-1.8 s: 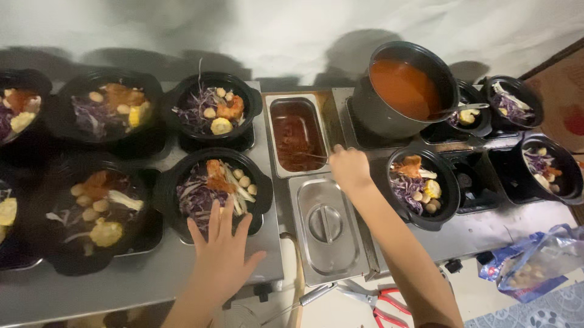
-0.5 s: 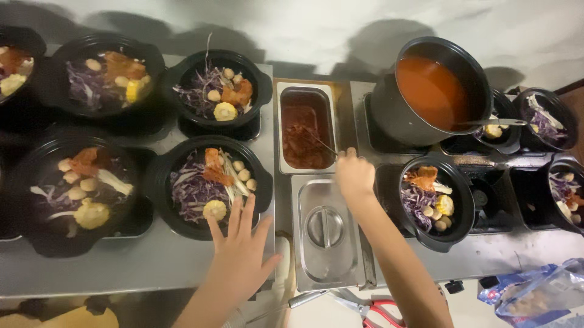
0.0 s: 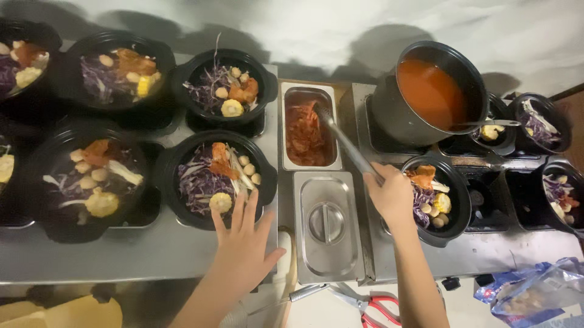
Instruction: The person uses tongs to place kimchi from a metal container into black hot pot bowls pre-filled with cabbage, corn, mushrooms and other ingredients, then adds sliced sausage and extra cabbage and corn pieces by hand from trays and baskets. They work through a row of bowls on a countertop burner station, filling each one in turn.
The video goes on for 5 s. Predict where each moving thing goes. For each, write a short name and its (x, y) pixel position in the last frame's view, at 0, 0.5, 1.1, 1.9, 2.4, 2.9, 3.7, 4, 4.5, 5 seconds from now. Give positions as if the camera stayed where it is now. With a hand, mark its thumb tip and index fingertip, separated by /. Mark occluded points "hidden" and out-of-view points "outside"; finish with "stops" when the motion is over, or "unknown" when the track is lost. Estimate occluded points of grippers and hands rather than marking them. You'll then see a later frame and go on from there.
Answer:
metal tongs: (350, 149) (339, 140) (331, 128) (323, 160) (339, 158) (335, 146) (347, 153) (343, 161) (340, 159) (125, 96)
small kimchi piece: hidden hidden hidden hidden hidden hidden (310, 130) (311, 131) (307, 95) (21, 35)
left hand: (283, 252)/(272, 212) (279, 258)/(266, 217) (272, 253)/(260, 210) (276, 255)/(264, 215) (274, 254)/(262, 214) (279, 257)/(266, 217) (282, 261)/(272, 220) (284, 260)/(273, 219) (257, 234)/(242, 188) (73, 206)/(37, 162)
right hand: (366, 175)/(372, 163) (355, 165)/(361, 159) (344, 145)/(348, 143) (350, 171)/(350, 171) (359, 175)/(361, 168) (353, 169)/(359, 162) (364, 180)/(372, 168) (360, 188)/(356, 187) (354, 191)/(348, 191) (144, 116)/(147, 124)

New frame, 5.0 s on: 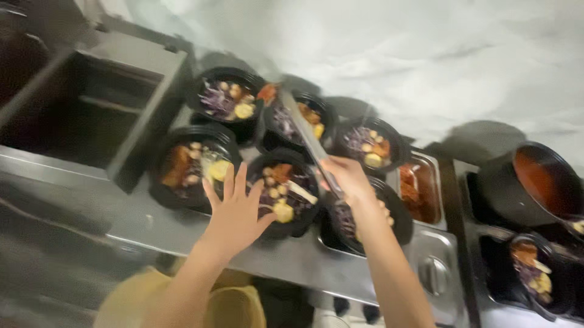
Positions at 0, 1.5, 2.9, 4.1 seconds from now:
metal tongs: (312, 144) outside (474, 206) outside
left hand: (273, 217)/(259, 179) outside (447, 323)/(425, 286) outside
right hand: (323, 161)/(317, 166) outside (492, 225)/(490, 219) outside

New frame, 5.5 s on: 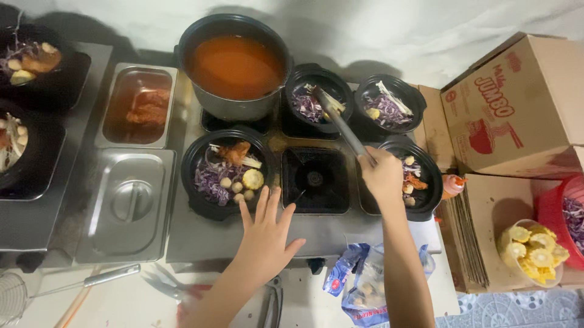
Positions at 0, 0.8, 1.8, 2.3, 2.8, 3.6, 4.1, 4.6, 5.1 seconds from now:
metal tongs: (346, 130) hidden (185, 175) (157, 126) (156, 125) (154, 112) (164, 112) (170, 116) (249, 96)
long kimchi strip: hidden hidden hidden hidden hidden hidden hidden (136, 99) (194, 64)
left hand: (302, 241)/(290, 205) (222, 242)/(201, 203) (134, 250)/(106, 213) (123, 244)/(104, 210) (123, 244)/(107, 211) (124, 241)/(107, 209) (119, 241)/(102, 210) (135, 240)/(114, 207) (204, 239)/(188, 198)
right hand: (361, 155)/(365, 147) (347, 267)/(351, 260) (226, 215)/(228, 219) (172, 140)/(177, 131) (177, 133)/(178, 130) (179, 123)/(184, 122) (180, 122)/(188, 119) (191, 132)/(194, 127) (287, 141)/(289, 130)

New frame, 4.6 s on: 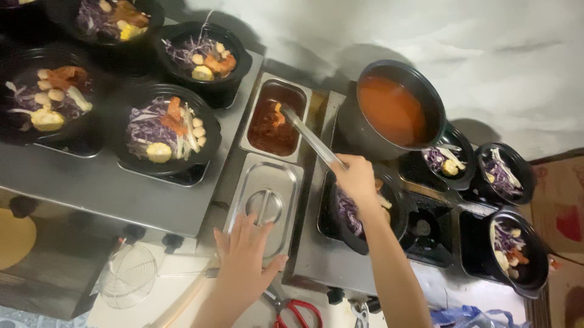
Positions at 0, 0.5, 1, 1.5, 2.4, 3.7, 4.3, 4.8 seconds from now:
metal tongs: (315, 142) (433, 158) (498, 183) (523, 168) (288, 138) (289, 156) (339, 161) (495, 188)
long kimchi strip: (277, 115) (377, 111) (461, 146) (439, 153) stops
small kimchi piece: hidden hidden hidden hidden hidden hidden (288, 111) (457, 114)
left hand: (283, 259)/(269, 222) (363, 281)/(354, 238) (426, 290)/(419, 248) (397, 268)/(389, 226) (274, 243)/(263, 206) (281, 250)/(269, 214) (315, 265)/(302, 225) (404, 293)/(397, 249)
right hand: (333, 163)/(332, 157) (468, 213)/(464, 200) (517, 216)/(519, 206) (535, 211)/(543, 202) (308, 149)/(309, 146) (307, 166)/(307, 168) (365, 187)/(357, 189) (520, 229)/(504, 229)

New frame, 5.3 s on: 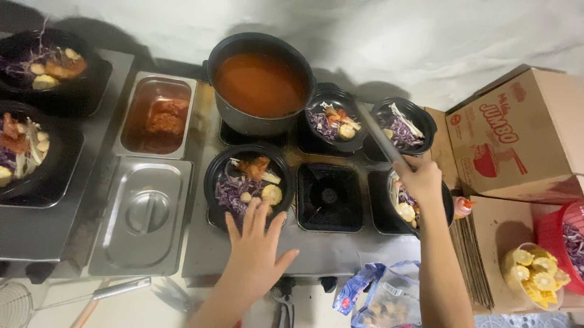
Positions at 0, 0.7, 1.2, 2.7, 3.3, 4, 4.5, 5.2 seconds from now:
metal tongs: (381, 138) (182, 116) (187, 126) (192, 130) (182, 138) (177, 142) (179, 146) (218, 164)
left hand: (295, 253)/(282, 211) (160, 252)/(138, 217) (121, 254)/(108, 224) (143, 253)/(134, 220) (142, 252)/(132, 218) (142, 253)/(131, 220) (143, 250)/(133, 217) (170, 265)/(161, 228)
right hand: (396, 163)/(398, 160) (208, 136)/(215, 125) (206, 134)/(214, 132) (209, 142)/(215, 138) (200, 150)/(209, 149) (200, 155)/(205, 156) (197, 165)/(202, 164) (238, 196)/(240, 206)

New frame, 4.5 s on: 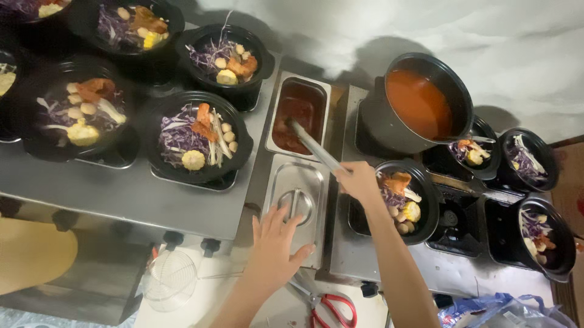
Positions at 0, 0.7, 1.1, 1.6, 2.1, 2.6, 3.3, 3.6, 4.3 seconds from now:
metal tongs: (318, 150) (372, 178) (523, 230) (569, 196) outside (444, 178) (313, 131) (316, 138) (326, 145)
flat orange kimchi piece: hidden (328, 116) (490, 144) (544, 151) (509, 152) stops
left hand: (310, 249)/(298, 217) (342, 269)/(332, 233) (456, 324)/(445, 280) (518, 311)/(507, 272) (513, 296)/(504, 258) (421, 271)/(408, 233) (309, 242)/(294, 208) (305, 239)/(292, 206) (323, 245)/(308, 213)
right hand: (335, 171)/(334, 170) (393, 213)/(386, 220) (543, 284)/(531, 272) (580, 228)/outside outside (473, 233)/(474, 218) (329, 145)/(335, 144) (329, 148)/(333, 146) (341, 158)/(341, 152)

